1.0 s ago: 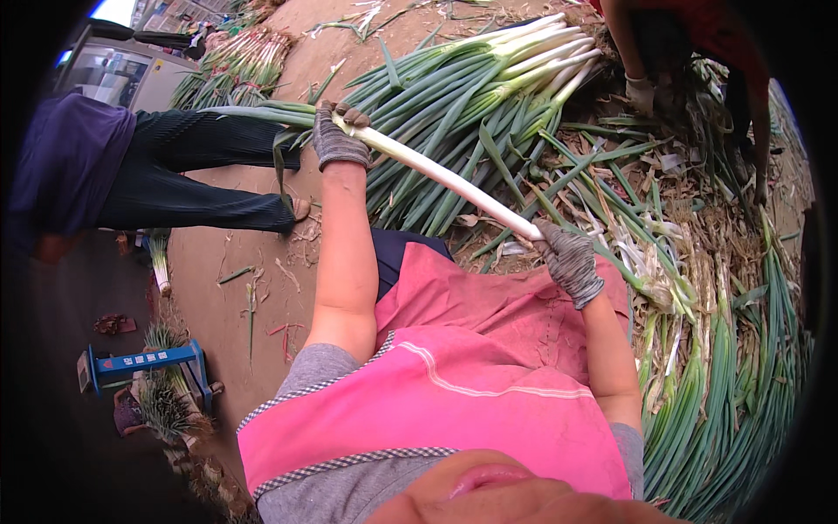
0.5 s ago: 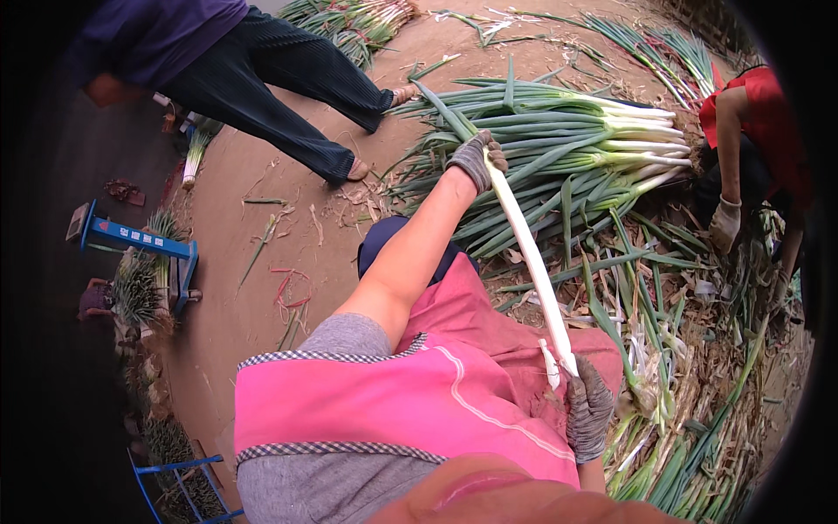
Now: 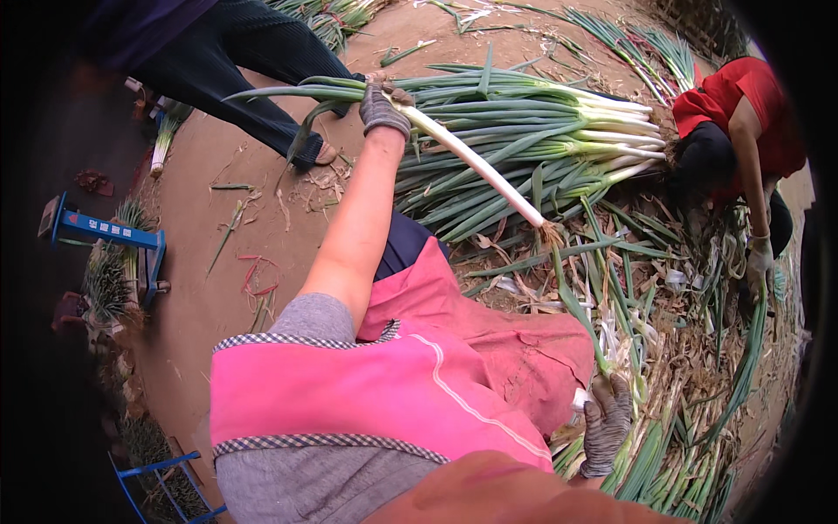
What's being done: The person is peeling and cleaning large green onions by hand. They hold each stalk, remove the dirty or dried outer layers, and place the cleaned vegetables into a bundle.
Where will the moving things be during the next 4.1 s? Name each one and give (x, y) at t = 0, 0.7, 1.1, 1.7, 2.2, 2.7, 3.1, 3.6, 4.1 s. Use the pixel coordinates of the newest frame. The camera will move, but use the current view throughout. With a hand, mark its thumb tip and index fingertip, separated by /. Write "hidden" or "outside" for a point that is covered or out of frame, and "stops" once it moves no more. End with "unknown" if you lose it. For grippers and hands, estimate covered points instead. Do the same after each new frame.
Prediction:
large green onion with long white stalk: (414, 117) (518, 145) (553, 149) (595, 148) (595, 148) hidden hidden hidden hidden
large green onion with bushy roots: hidden hidden hidden (612, 488) (617, 477) (630, 395) (589, 291) (584, 374) hidden
left hand: (373, 74)/(381, 87) (389, 60)/(401, 69) (368, 137)/(377, 135) (461, 139)/(463, 151) (471, 127)/(477, 139) (566, 284)/(600, 261) (562, 275)/(567, 269) (525, 342)/(549, 335) unknown
right hand: (587, 405)/(605, 389) (626, 227)/(610, 224) (589, 149)/(585, 156) (610, 354)/(614, 349) (620, 454)/(629, 448) (612, 417)/(631, 405) (584, 342)/(589, 318) (581, 380)/(596, 383) unknown

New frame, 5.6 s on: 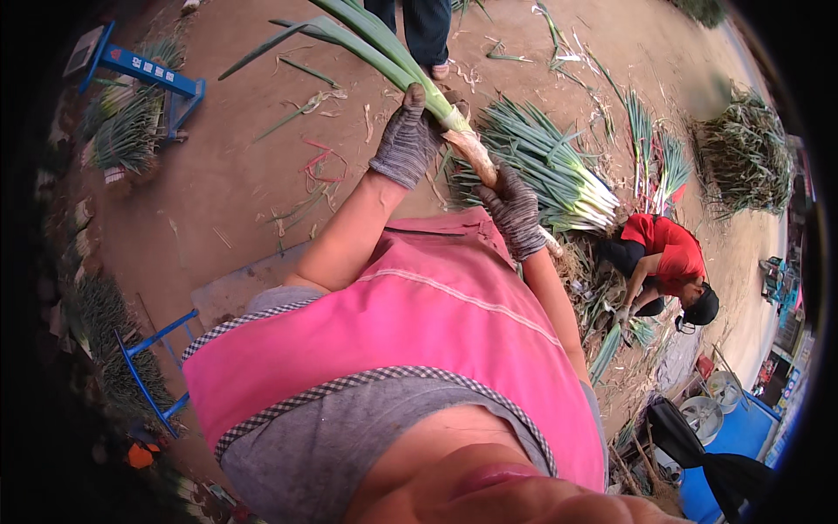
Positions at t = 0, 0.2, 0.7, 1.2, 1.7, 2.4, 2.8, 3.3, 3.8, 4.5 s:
large green onion with bushy roots: (452, 121) (449, 130) (443, 133) (419, 121) (410, 106) (363, 83) (408, 99) (416, 111) (445, 141) (378, 71)
left hand: (413, 86)/(437, 84) (420, 93)/(430, 85) (442, 104)/(443, 100) (426, 85)/(418, 80) (413, 64)/(417, 64) (370, 48)/(371, 51) (410, 62)/(406, 73) (398, 48)/(400, 58) (416, 58)/(414, 67) (466, 166)/(455, 153)
right hand: (476, 193)/(492, 167) (489, 193)/(478, 203) (452, 132)/(457, 126) (515, 187)/(531, 173) (433, 170)/(446, 132) (494, 252)/(515, 226) (426, 145)/(445, 122) (464, 167)/(454, 168) (465, 182)/(465, 180) (447, 221)/(469, 194)

